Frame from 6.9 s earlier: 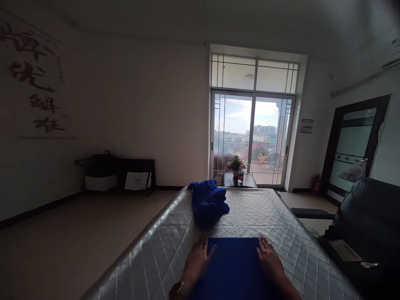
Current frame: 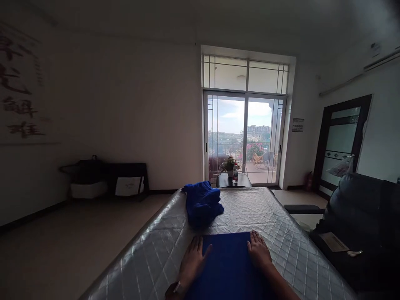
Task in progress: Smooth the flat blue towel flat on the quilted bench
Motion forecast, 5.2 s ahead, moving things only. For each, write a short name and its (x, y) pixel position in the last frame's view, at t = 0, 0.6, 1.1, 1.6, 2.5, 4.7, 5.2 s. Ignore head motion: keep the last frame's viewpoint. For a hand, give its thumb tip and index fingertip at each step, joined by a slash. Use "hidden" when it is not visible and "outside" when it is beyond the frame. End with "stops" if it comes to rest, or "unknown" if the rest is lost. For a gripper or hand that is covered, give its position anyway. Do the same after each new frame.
left hand: (210, 246)/(206, 239) (205, 248)/(198, 240) (252, 263)/(249, 247) (206, 265)/(197, 251) (238, 268)/(228, 251) unknown
right hand: (249, 243)/(251, 232) (250, 255)/(251, 242) (252, 257)/(251, 243) (251, 255)/(253, 242) (256, 280)/(256, 262) unknown

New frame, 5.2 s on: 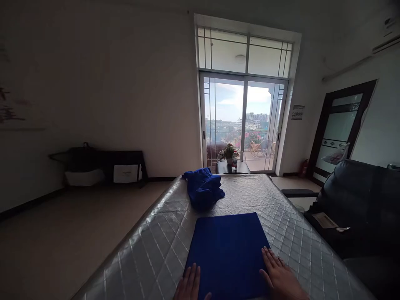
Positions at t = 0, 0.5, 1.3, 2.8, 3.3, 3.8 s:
right hand: (261, 269)/(259, 251) (252, 241)/(254, 229) (255, 242)/(254, 229) unknown

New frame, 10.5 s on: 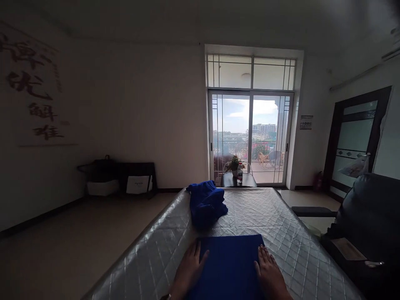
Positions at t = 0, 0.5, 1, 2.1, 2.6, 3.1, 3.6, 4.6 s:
right hand: (257, 264)/(257, 249) (251, 244)/(251, 234) (253, 243)/(253, 234) (254, 243)/(254, 233) (250, 242)/(252, 233) (254, 243)/(253, 232) (253, 245)/(254, 234) (252, 250)/(254, 238)

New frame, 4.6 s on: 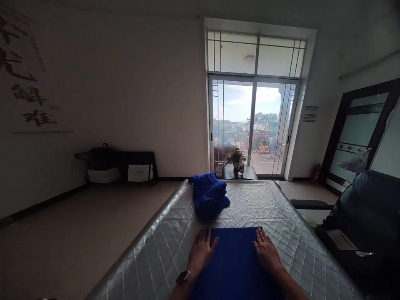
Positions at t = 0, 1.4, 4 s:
left hand: (216, 238)/(210, 228) (212, 247)/(208, 236) (238, 239)/(233, 230)
right hand: (255, 242)/(256, 231) (256, 253)/(258, 239) (257, 236)/(257, 227)

